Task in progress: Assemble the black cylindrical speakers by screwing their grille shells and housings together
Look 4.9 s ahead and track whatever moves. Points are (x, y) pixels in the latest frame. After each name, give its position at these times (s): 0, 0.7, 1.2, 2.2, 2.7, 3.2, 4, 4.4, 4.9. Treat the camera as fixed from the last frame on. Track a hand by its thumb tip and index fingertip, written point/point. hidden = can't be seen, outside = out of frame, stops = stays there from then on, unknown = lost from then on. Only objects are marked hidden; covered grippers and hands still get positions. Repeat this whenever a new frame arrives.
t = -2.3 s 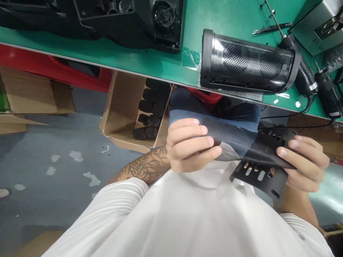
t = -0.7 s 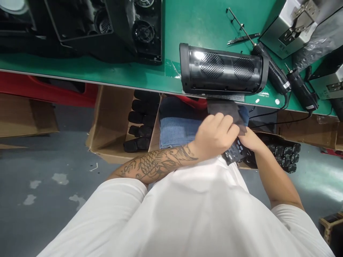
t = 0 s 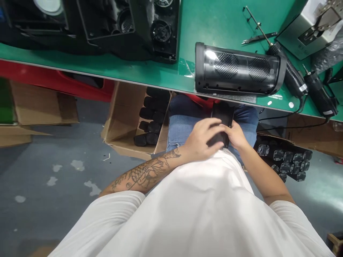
black cylindrical speaker housing: (240, 71) (240, 71) (240, 71) (240, 71) (240, 71) (240, 71) (249, 67) (222, 83) (189, 102)
curved black slotted grille shell: (221, 127) (198, 123) (199, 124) (200, 124) (199, 123) (198, 125) (188, 122) (185, 122) (176, 122)
thin black mesh sheet: (222, 121) (197, 121) (198, 122) (199, 122) (199, 121) (198, 124) (188, 122) (184, 121) (176, 121)
left hand: (221, 143)/(222, 129) (195, 130)/(196, 122) (196, 129)/(197, 122) (197, 127)/(198, 122) (197, 126)/(197, 121) (185, 114)/(203, 118) (173, 117)/(193, 118) (181, 127)/(182, 118) (158, 117)/(184, 115)
right hand: (218, 124)/(219, 121) (196, 121)/(199, 119) (198, 122)/(201, 120) stops

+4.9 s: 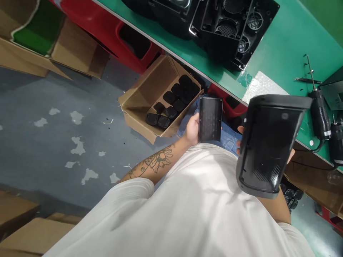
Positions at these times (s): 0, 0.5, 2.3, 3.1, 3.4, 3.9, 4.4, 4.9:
black cylindrical speaker housing: (237, 109) (207, 113) (202, 123) (208, 127) (211, 126) (213, 125) (205, 116) (203, 116)
curved black slotted grille shell: (211, 119) (195, 115) (190, 126) (197, 126) (200, 127) (202, 126) (196, 117) (194, 116)
left hand: (201, 110)/(216, 116) (188, 107)/(207, 107) (185, 118)/(198, 117) (196, 115)/(206, 105) (198, 109)/(208, 104) (202, 105)/(206, 103) (207, 104)/(195, 93) (208, 104)/(191, 95)

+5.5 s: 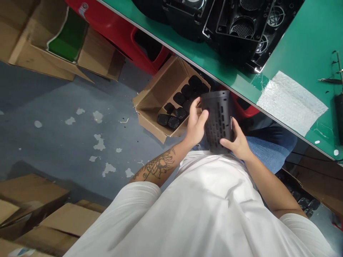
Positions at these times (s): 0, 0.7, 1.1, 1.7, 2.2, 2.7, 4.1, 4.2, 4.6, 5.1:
black cylindrical speaker housing: (220, 121) (219, 131) (226, 131) (232, 133) (226, 131) (220, 130) (321, 126) (301, 123) (332, 109) (320, 104)
curved black slotted grille shell: (215, 123) hidden hidden hidden hidden hidden (307, 144) (290, 139) (321, 126) (319, 105)
left hand: (206, 109)/(200, 96) (220, 129)/(215, 92) (237, 138)/(221, 95) (243, 134)/(229, 98) (237, 129)/(224, 97) (229, 124)/(217, 100) (265, 135)/(276, 82) unknown
right hand: (217, 140)/(227, 116) (235, 126)/(241, 99) (238, 124)/(235, 99) (243, 129)/(235, 105) (234, 134)/(232, 113) (213, 151)/(225, 125) (317, 171)/outside (326, 169)/outside outside outside/(309, 116)

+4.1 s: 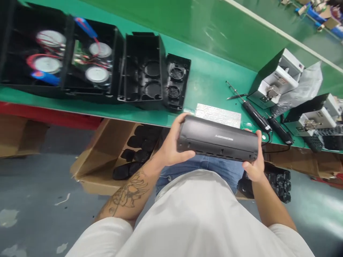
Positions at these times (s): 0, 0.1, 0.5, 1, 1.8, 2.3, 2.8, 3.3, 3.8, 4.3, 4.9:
black cylindrical speaker housing: (219, 140) (216, 137) (218, 127) (225, 118) (227, 120) (227, 120) (227, 120) (224, 119) stops
curved black slotted grille shell: (217, 155) (215, 151) (216, 141) (226, 118) stops
black electric screwdriver: (279, 131) (279, 131) (279, 131) (279, 131) (292, 134) (316, 135) (301, 134) outside (326, 71) outside (325, 122)
right hand: (244, 164)/(257, 129) (246, 160)/(257, 126) (248, 148)/(256, 119) (250, 110)/(238, 119) (286, 137)/(285, 130) (337, 165)/(329, 145) (326, 127)/(275, 117) outside (333, 63)/(308, 70) outside (329, 141)/(299, 117)

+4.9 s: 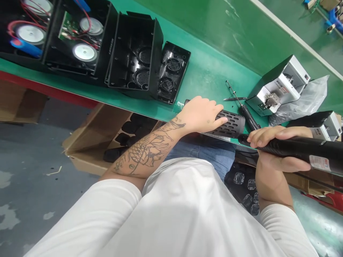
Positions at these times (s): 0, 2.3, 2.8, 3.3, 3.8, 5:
curved black slotted grille shell: (216, 120) (212, 118) (210, 117) (213, 120) (214, 119) (216, 119)
black electric screwdriver: (300, 150) (288, 147) (279, 146) (270, 145) (258, 132) (316, 94)
left hand: (226, 118)/(217, 112) (225, 130)/(231, 132) (226, 127)/(228, 133) (214, 117)/(233, 120) (216, 118)/(225, 125) (217, 118)/(224, 116)

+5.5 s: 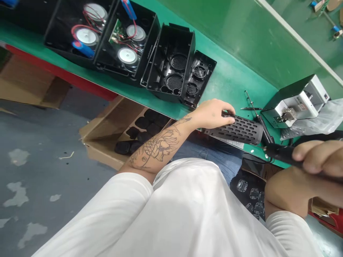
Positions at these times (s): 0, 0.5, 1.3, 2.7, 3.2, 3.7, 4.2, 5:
black cylindrical speaker housing: (233, 127) (226, 127) (225, 127) (230, 138) (233, 124) stops
curved black slotted grille shell: (234, 128) (226, 128) (226, 129) (231, 136) (234, 124) stops
black electric screwdriver: hidden hidden (234, 144) (332, 123) (326, 136) (317, 155) (312, 157) (341, 117)
left hand: (231, 120)/(233, 116) (232, 119)/(236, 115) (232, 119)/(236, 117) (222, 145)/(244, 151) (239, 139)/(245, 114) (239, 139)/(245, 114) (239, 139)/(244, 116) (236, 139)/(245, 115)

